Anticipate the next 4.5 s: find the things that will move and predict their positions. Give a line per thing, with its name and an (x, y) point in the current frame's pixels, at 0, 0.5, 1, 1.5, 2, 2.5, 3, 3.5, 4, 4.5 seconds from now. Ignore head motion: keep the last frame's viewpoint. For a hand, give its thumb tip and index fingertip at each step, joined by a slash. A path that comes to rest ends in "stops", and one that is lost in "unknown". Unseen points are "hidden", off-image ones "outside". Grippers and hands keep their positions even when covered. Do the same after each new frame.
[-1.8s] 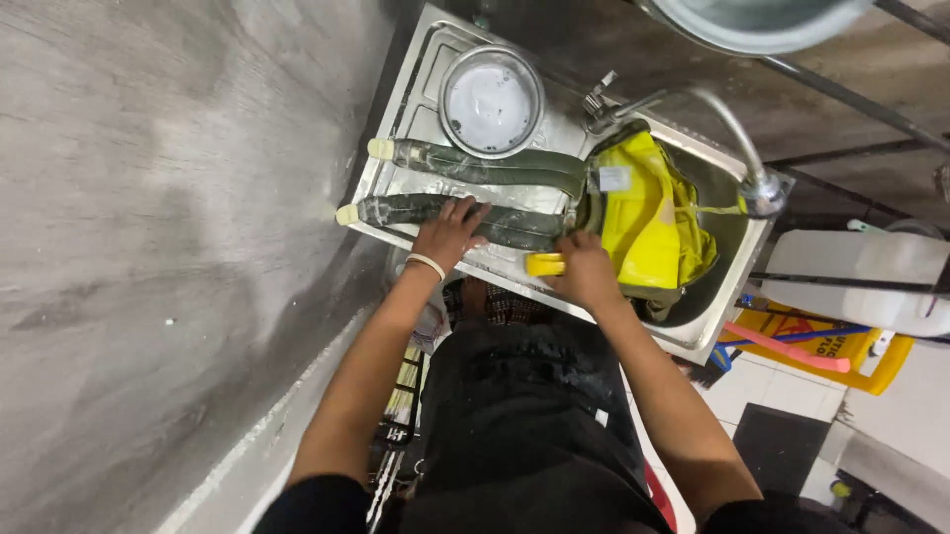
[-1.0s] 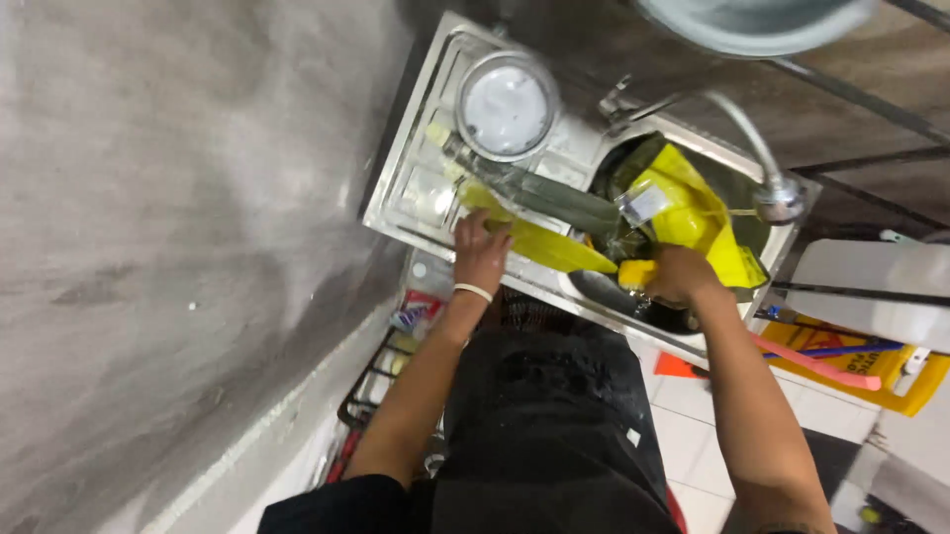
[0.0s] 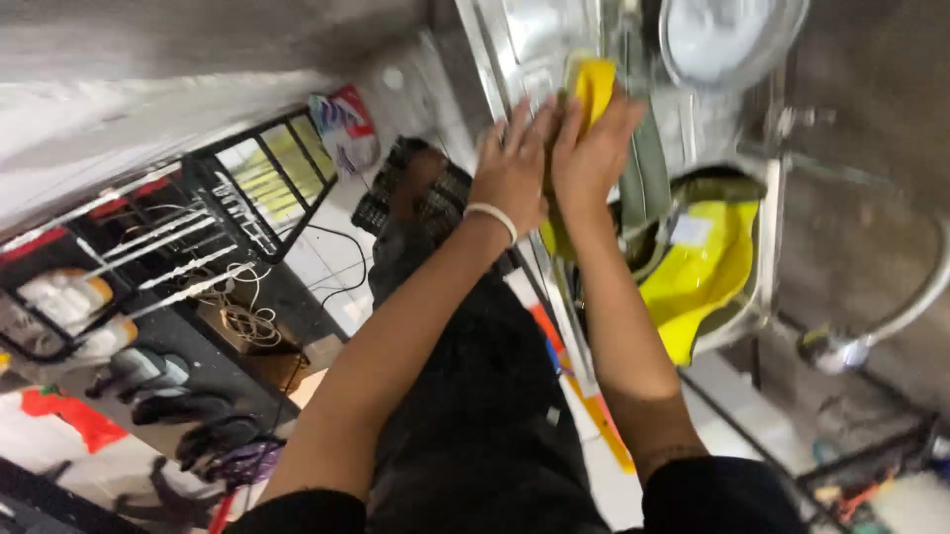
yellow scrub brush: (594, 92) (580, 185) (597, 84) (574, 185) (589, 131) (583, 47) (583, 131) (585, 193) (569, 125) (638, 209)
yellow and olive bag with straps: (686, 260) (678, 274) (683, 273) (684, 263) (693, 255) (687, 257) (678, 260) (675, 259) (687, 266) (708, 285)
left hand: (536, 206)/(546, 130) (544, 205)/(555, 120) (547, 215)/(560, 114) (532, 155)/(555, 105) (536, 148)/(555, 102) (535, 151)/(551, 96) (541, 198)/(550, 103) (531, 160)/(551, 98) (527, 168)/(556, 98) (571, 227)/(558, 102)
right hand: (576, 118)/(605, 104) (567, 174)/(597, 165) (596, 100)/(603, 105) (575, 168)/(589, 161) (573, 136)/(596, 140) (580, 63)/(596, 72) (568, 139)/(586, 136) (574, 190)/(581, 188) (570, 131)/(587, 136) (637, 204)/(663, 202)

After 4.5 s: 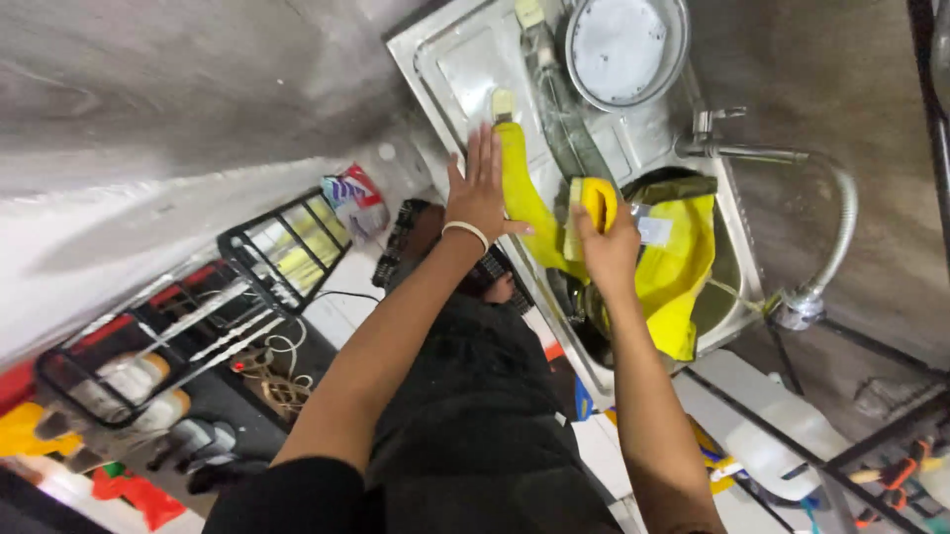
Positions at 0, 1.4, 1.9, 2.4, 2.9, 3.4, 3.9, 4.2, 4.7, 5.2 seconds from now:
yellow scrub brush: (592, 209) (482, 67) stops
yellow and olive bag with straps: (655, 260) (645, 264) (644, 264) (650, 267) (692, 299) (692, 312) (718, 337) (735, 347) (718, 350) (705, 336)
left hand: (532, 232)/(497, 135) (526, 228)/(495, 154) (525, 229)/(496, 154) (530, 230)/(498, 154) (553, 245)/(530, 169) (561, 251)/(536, 178) (560, 258)/(536, 189) (628, 292)/(641, 251) (746, 327)/(722, 309) (736, 291)/(716, 297)
right hand: (578, 202)/(603, 197) (555, 185)/(559, 149) (551, 177)/(552, 149) (552, 185)/(556, 164) (771, 310)/(752, 300) (769, 296)/(753, 313) (867, 348)/(814, 336) (880, 340)/(823, 330) (839, 377)/(825, 355) (763, 309)/(749, 299)

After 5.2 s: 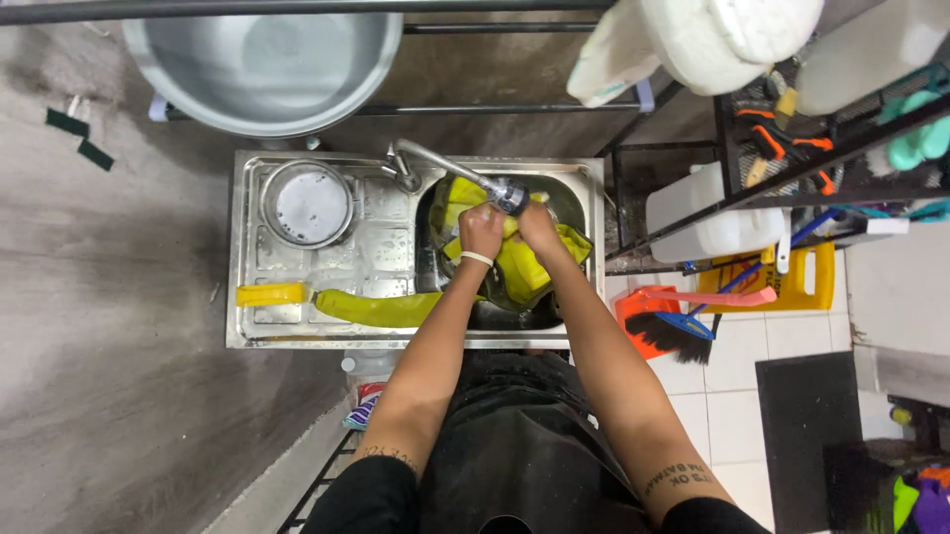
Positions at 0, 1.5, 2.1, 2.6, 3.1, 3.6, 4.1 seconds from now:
left hand: (497, 210)/(495, 225) (514, 211)/(504, 214) (502, 216)/(493, 196) (488, 189)/(480, 178) (493, 204)/(486, 191) (478, 195)/(484, 197) (481, 199)/(490, 207)
right hand: (513, 201)/(514, 201) (531, 174)/(525, 190) (508, 203)/(496, 196) (519, 259)/(519, 240) (535, 202)/(522, 184) (535, 171)/(510, 178) (522, 168)/(519, 186)

